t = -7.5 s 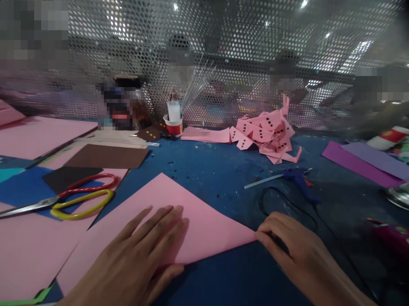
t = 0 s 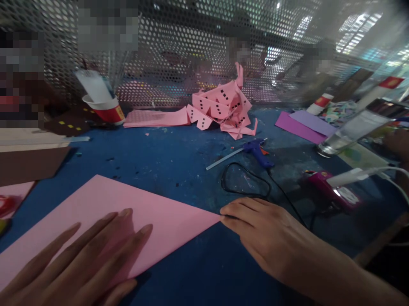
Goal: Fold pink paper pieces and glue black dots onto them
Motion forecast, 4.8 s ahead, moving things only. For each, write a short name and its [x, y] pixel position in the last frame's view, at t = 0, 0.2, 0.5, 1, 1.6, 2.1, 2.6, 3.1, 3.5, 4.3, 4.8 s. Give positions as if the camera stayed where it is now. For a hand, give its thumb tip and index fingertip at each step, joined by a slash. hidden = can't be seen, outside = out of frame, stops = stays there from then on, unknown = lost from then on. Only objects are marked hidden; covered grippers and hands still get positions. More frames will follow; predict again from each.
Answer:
folded pink paper sheet: [105, 231] [99, 242] [98, 248] [99, 250] [81, 257] [83, 256] [66, 267] [78, 257] [78, 258] [76, 259] [74, 258]
right hand: [241, 232]/[221, 227] [247, 228]/[219, 225] [247, 227]/[218, 226] [244, 224]/[218, 225] [237, 228]/[218, 228] [240, 232]/[219, 227] [210, 261]/[181, 243] [149, 303]/[120, 289] outside/[121, 291] [168, 290]/[146, 279] [202, 260]/[174, 257]

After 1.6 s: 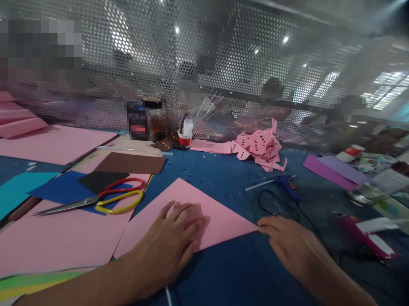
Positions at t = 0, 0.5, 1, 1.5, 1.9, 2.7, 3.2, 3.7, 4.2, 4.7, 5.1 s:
left hand: [194, 238]/[211, 220] [193, 240]/[208, 222] [194, 242]/[208, 224] [193, 241]/[209, 225] [193, 243]/[207, 224] [193, 244]/[209, 226] [193, 247]/[209, 227] [192, 246]/[209, 225] [192, 247]/[210, 226] [194, 245]/[210, 225] [199, 248]/[209, 235]
right hand: [275, 231]/[258, 230] [276, 236]/[258, 231] [259, 243]/[241, 226] [215, 264]/[200, 247] [214, 265]/[200, 249] [229, 256]/[214, 247] [248, 248]/[229, 241] [267, 245]/[243, 238] [285, 239]/[260, 228] [244, 247]/[230, 232] [237, 252]/[229, 232]

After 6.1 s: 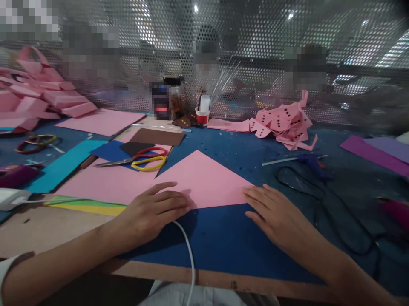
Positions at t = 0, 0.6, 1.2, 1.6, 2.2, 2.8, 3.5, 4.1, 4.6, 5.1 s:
folded pink paper sheet: [197, 184] [197, 185] [196, 185] [197, 185] [199, 182] [199, 181] [199, 182] [204, 182] [212, 178] [227, 180]
left hand: [174, 209]/[192, 210] [155, 212]/[177, 211] [143, 216]/[167, 212] [143, 214]/[160, 213] [210, 201]/[222, 202] [207, 200]/[221, 200] [206, 201]/[221, 200] [202, 174]/[209, 162] [206, 162]/[207, 145] [242, 149]/[238, 151]
right hand: [249, 212]/[240, 198] [249, 212]/[242, 197] [249, 212]/[241, 198] [248, 211]/[240, 198] [241, 215]/[232, 197] [252, 217]/[245, 204] [272, 194]/[273, 197] [281, 174]/[278, 171] [293, 152]/[290, 150] [320, 147]/[320, 134]

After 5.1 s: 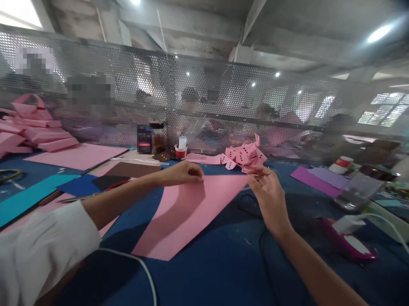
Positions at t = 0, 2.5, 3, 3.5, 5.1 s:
folded pink paper sheet: [189, 208] [185, 212] [185, 214] [186, 212] [188, 199]
left hand: [204, 181]/[202, 182] [166, 204]/[172, 198] [158, 219]/[172, 210] [150, 220]/[168, 213] unknown
right hand: [248, 178]/[251, 169] [224, 215]/[216, 212] [225, 219]/[217, 216] [226, 219]/[218, 217] [223, 211]/[219, 213]

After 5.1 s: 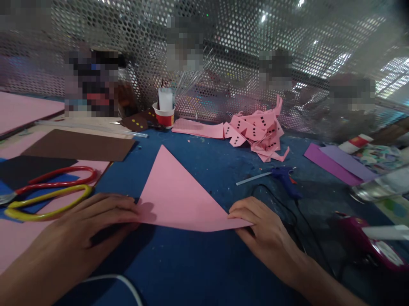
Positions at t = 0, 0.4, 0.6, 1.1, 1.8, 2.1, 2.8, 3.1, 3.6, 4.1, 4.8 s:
right hand: [234, 219]/[228, 222] [230, 215]/[230, 217] [229, 212]/[231, 217] [228, 212]/[233, 218] [229, 212]/[233, 218] [229, 212]/[233, 219] [228, 212]/[234, 220] [229, 212]/[234, 220] [229, 212]/[235, 219] [230, 212]/[236, 218] [240, 212]/[237, 207]

